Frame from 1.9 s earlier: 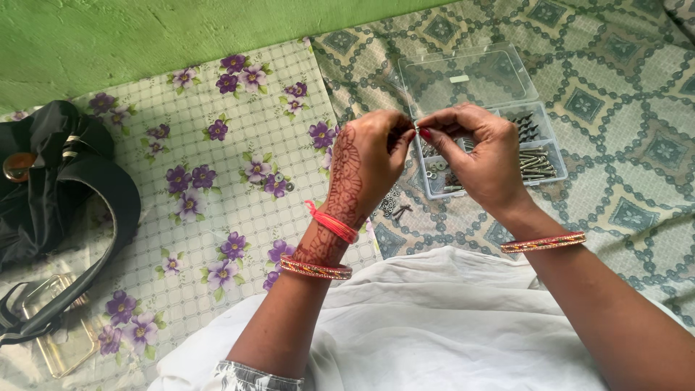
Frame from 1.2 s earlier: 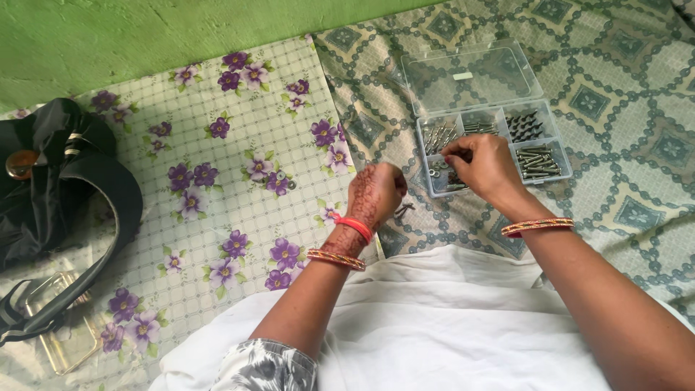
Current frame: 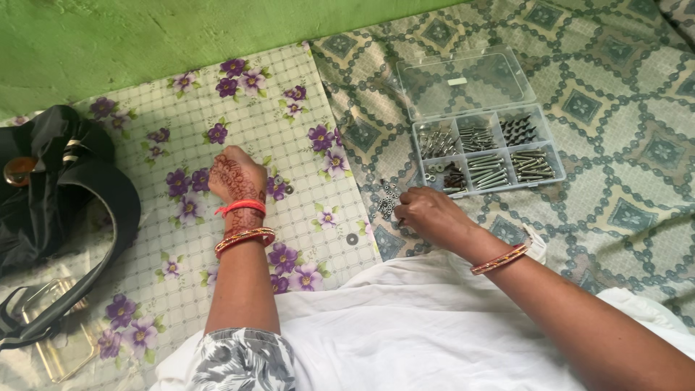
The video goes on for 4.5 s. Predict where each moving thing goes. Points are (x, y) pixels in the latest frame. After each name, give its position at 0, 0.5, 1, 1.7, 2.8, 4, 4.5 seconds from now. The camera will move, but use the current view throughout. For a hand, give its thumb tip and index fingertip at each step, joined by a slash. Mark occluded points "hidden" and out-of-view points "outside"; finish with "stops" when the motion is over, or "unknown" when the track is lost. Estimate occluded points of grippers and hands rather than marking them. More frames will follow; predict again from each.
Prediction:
left hand: (262, 162)/(249, 163) (404, 146)/(407, 147) (417, 132)/(415, 121) (423, 127)/(423, 116) (346, 197)/(350, 169) (346, 182)/(350, 169) (346, 182)/(350, 169)
right hand: (404, 216)/(401, 215) (419, 149)/(415, 142) (432, 132)/(429, 122) (441, 126)/(435, 116) (441, 131)/(441, 126) (425, 136)/(425, 131) (428, 136)/(428, 131)

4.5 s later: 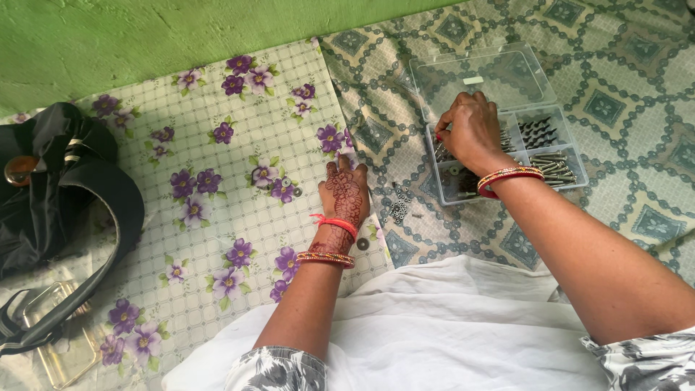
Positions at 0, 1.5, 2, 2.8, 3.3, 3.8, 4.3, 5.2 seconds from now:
left hand: (357, 182)/(362, 169) (435, 149)/(438, 147) (443, 140)/(439, 137) (449, 136)/(445, 129) (445, 132)/(441, 130) (441, 129)/(437, 132) (442, 134)/(437, 135) (438, 133)/(437, 141)
right hand: (441, 137)/(442, 132) (452, 151)/(447, 140) (460, 138)/(455, 130) (464, 134)/(456, 134) (466, 133)/(458, 129) (464, 136)/(454, 127) (457, 144)/(451, 133) (460, 143)/(457, 133)

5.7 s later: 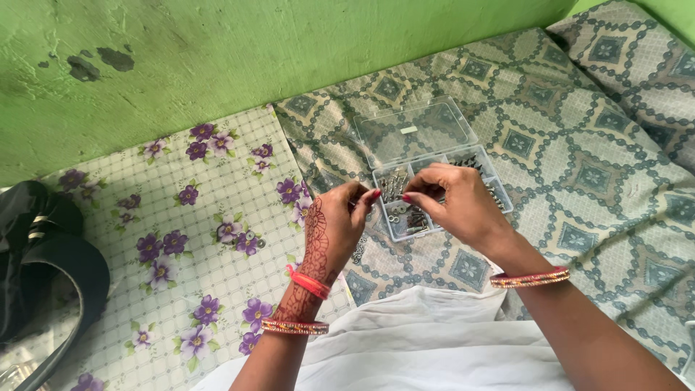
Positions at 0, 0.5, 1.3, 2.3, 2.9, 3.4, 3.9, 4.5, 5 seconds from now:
left hand: (375, 193)/(370, 200) (344, 234)/(348, 234) (346, 239)/(345, 240) (378, 192)/(387, 191) (378, 191)/(382, 190) (374, 188)/(380, 189) stops
right hand: (408, 198)/(408, 190) (427, 204)/(428, 200) (417, 199)/(422, 195) (396, 194)/(397, 188) (397, 190)/(397, 186) (393, 191)/(393, 185) stops

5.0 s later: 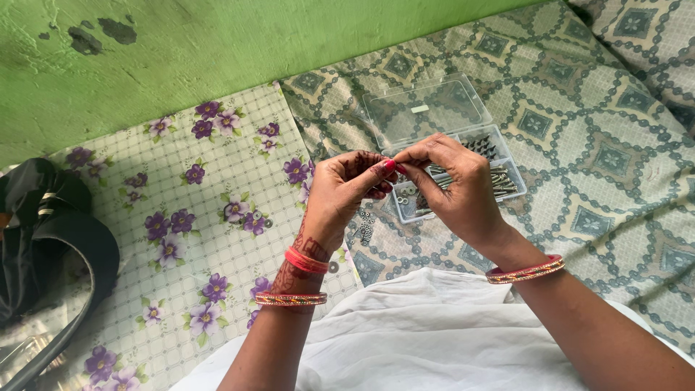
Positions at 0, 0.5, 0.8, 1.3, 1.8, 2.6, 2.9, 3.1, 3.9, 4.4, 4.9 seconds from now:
left hand: (383, 164)/(390, 164) (351, 199)/(361, 191) (348, 219)/(355, 212) (383, 175)/(377, 176) (388, 163)/(393, 166) (385, 162)/(387, 169) (361, 206)/(361, 208) (353, 222)/(349, 221) (365, 236)/(366, 228) (360, 232)/(350, 227) (358, 235)/(354, 231)
right hand: (403, 169)/(401, 160) (429, 179)/(430, 178) (439, 185)/(439, 187) (402, 182)/(394, 166) (404, 169)/(400, 161) (412, 165)/(411, 161) (431, 183)/(432, 180) (435, 183)/(435, 179) (427, 176)/(430, 174) (423, 179)/(428, 175) (422, 182)/(426, 177)

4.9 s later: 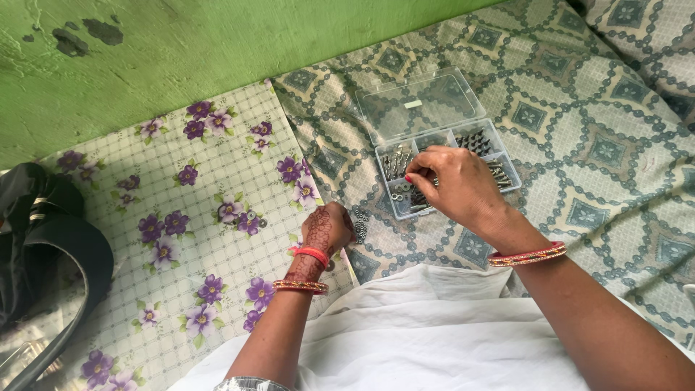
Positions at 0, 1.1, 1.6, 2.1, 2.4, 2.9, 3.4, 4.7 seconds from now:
left hand: (351, 234)/(347, 230) (380, 188)/(380, 191) (377, 168)/(380, 171) (369, 167)/(376, 158) (369, 168)/(373, 155) (379, 175)/(383, 163) (370, 189)/(373, 187) (380, 166)/(388, 167)
right hand: (411, 179)/(415, 174) (394, 189)/(382, 176) (392, 170)/(389, 162) (411, 182)/(413, 177) (417, 180)/(418, 174) (391, 187)/(395, 176) (412, 156)/(408, 146) (396, 173)/(392, 156)

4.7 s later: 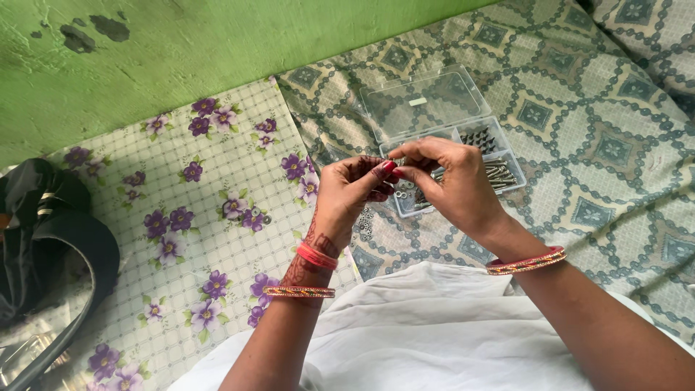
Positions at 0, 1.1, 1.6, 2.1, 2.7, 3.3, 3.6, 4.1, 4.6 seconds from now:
left hand: (383, 166)/(391, 167) (348, 245)/(339, 230) (360, 229)/(357, 226) (385, 169)/(389, 167) (374, 201)/(375, 197) (362, 219)/(364, 222) (359, 220)/(360, 221) (381, 179)/(375, 170) (376, 172)/(374, 169)
right hand: (399, 172)/(395, 155) (436, 185)/(431, 183) (423, 181)/(421, 176) (403, 165)/(393, 160) (416, 187)/(414, 187) (421, 162)/(418, 156) (416, 163)/(415, 157) (396, 187)/(385, 176) (404, 175)/(405, 170)

